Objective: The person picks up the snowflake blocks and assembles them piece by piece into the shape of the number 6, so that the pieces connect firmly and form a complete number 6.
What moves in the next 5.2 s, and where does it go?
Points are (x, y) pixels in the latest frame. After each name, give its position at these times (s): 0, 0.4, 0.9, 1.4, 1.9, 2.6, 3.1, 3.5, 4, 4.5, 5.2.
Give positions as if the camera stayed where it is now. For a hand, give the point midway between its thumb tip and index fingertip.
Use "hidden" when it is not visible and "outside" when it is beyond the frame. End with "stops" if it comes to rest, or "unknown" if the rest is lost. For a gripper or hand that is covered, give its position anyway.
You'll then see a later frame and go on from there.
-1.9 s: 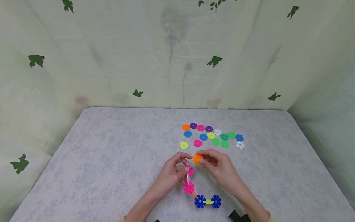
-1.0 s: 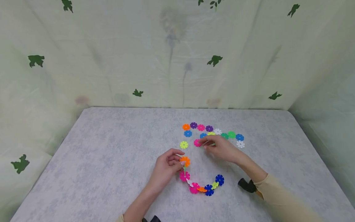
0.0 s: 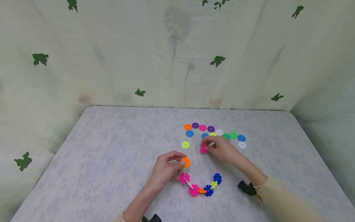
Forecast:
multicolored snowflake block chain: (194, 191) (194, 190) (197, 192) (200, 196) (199, 204) (201, 204) (194, 202) stops
pink snowflake block: (204, 149) (206, 155) (201, 159) (197, 163) (196, 165) (196, 167) (194, 166) stops
yellow snowflake block: (185, 145) (185, 145) (185, 145) (185, 145) (185, 145) (185, 145) (185, 145) (185, 145) (188, 147) (200, 156) (200, 164)
left hand: (180, 160) (180, 160) (183, 162) (187, 164) (187, 167) (188, 169) (185, 168) stops
right hand: (198, 148) (201, 153) (197, 157) (193, 160) (193, 164) (192, 166) (189, 148) (181, 144) (184, 146) (194, 154) (195, 161)

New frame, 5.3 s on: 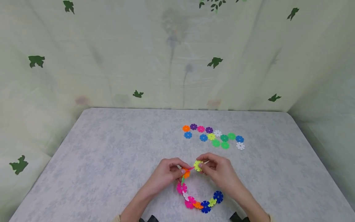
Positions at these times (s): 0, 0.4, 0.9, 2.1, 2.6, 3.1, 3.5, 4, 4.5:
multicolored snowflake block chain: (190, 202) (191, 204) (201, 205) (210, 201) (208, 202) (208, 201) (208, 202) (208, 202) (208, 205)
pink snowflake block: (190, 168) (192, 171) (192, 172) (185, 177) stops
yellow snowflake block: (198, 166) (198, 168) (197, 166) (187, 169) (186, 169) (186, 169) (186, 169) stops
light green snowflake block: (225, 146) (225, 146) (225, 146) (225, 146) (223, 147) (221, 150) (214, 155) (204, 161) (197, 165)
right hand: (193, 163) (193, 166) (190, 166) (221, 144) (217, 147) (215, 149) (209, 153) (200, 159) (194, 164)

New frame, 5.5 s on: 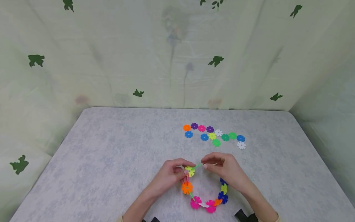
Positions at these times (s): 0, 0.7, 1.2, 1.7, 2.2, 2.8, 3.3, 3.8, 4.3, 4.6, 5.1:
multicolored snowflake block chain: (211, 207) (212, 204) (212, 204) (211, 204) (211, 203) (211, 204) (211, 204) (212, 204) (217, 205) (216, 204) (216, 200)
pink snowflake block: (187, 180) (188, 179) (187, 180) (186, 180) (187, 179) (187, 179) (188, 181) (187, 183) (189, 186) (186, 189) (185, 192)
yellow snowflake block: (190, 171) (190, 171) (190, 172) (189, 171) (189, 171) (189, 171) (190, 173) (190, 175) (189, 179) (187, 181) (183, 183)
light green snowflake block: (197, 166) (194, 166) (194, 167) (195, 166) (195, 167) (196, 168) (197, 170) (196, 173) (194, 174) (192, 175) (187, 177)
blue snowflake block: (241, 138) (241, 138) (241, 139) (241, 140) (232, 149) (208, 166) (204, 167) (203, 169) (200, 168) (197, 169) (191, 170)
right hand: (198, 163) (238, 139) (236, 140) (235, 139) (225, 148) (202, 163) (198, 164) (197, 168) (194, 166) (195, 167) (228, 151)

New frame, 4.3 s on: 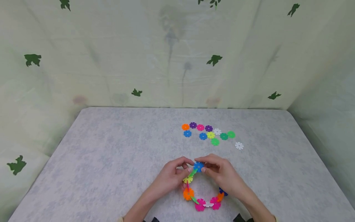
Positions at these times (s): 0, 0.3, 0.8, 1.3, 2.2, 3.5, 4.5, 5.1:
pink snowflake block: (188, 186) (185, 188) (183, 191) (184, 192) (186, 192) (185, 195) (188, 195) (188, 195)
yellow snowflake block: (188, 178) (185, 180) (182, 183) (182, 183) (183, 184) (182, 185) stops
light green snowflake block: (193, 173) (190, 175) (186, 176) (186, 176) (187, 176) stops
blue snowflake block: (199, 167) (195, 168) (190, 169) stops
white snowflake block: (239, 146) (239, 146) (239, 146) (239, 147) (216, 159) (195, 168) stops
right hand: (193, 166) (193, 166) (226, 150) (233, 147) (212, 158) (192, 169) (224, 138) (227, 136)

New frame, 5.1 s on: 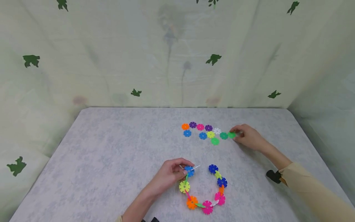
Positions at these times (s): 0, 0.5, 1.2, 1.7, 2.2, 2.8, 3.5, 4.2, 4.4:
multicolored snowflake block chain: (220, 199) (220, 199) (220, 199) (220, 198) (219, 198) (219, 195) (221, 193) (223, 186) (223, 186)
pink snowflake block: (188, 195) (188, 196) (188, 195) (188, 194) (187, 194) (188, 194) (199, 205) stops
yellow snowflake block: (185, 187) (185, 188) (185, 187) (185, 186) (184, 185) (184, 185) (191, 200) stops
light green snowflake block: (187, 179) (187, 180) (187, 179) (187, 178) (187, 177) (187, 177) (189, 192) stops
blue snowflake block: (189, 171) (189, 172) (190, 172) (191, 171) (190, 170) (189, 170) (188, 184) stops
white snowflake block: (195, 168) (195, 168) (195, 168) (197, 168) (196, 167) (196, 167) (191, 177) (188, 178) (188, 178)
light green snowflake block: (232, 135) (232, 135) (234, 140) (220, 154) (205, 163) (203, 164) (195, 170) (191, 170) (191, 170)
right hand: (227, 135) (226, 135) (229, 139) (215, 151) (200, 161) (198, 163) (190, 168) (220, 140) (221, 136)

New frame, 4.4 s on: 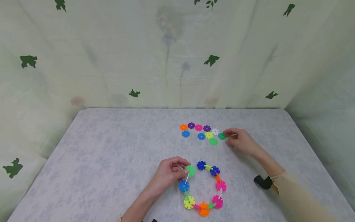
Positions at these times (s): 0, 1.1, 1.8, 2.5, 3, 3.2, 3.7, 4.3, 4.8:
multicolored snowflake block chain: (221, 186) (220, 185) (219, 185) (217, 193) (215, 193) (215, 195) (215, 196) (217, 194) (217, 192)
pink snowflake block: (197, 207) (197, 207) (197, 207) (192, 211) (192, 212) (193, 212) (192, 212) (188, 210) (187, 206)
yellow snowflake block: (189, 202) (189, 203) (189, 202) (184, 206) (185, 207) (186, 207) (184, 207) (181, 203) (181, 200)
light green snowflake block: (186, 194) (186, 195) (186, 194) (182, 197) (183, 198) (183, 198) (182, 198) (180, 195) (178, 192)
blue snowflake block: (184, 186) (184, 186) (184, 186) (181, 188) (181, 189) (181, 189) (181, 189) (179, 186) (177, 184)
white snowflake block: (187, 178) (187, 178) (187, 178) (184, 180) (184, 180) (185, 180) (184, 181) (183, 179) (180, 176)
dark green snowflake block: (222, 136) (219, 147) (199, 166) (195, 171) (195, 172) (195, 172) (194, 172) (195, 171) (192, 166)
right hand: (219, 137) (215, 146) (196, 167) (192, 172) (193, 174) (193, 174) (192, 174) (197, 167) (198, 167)

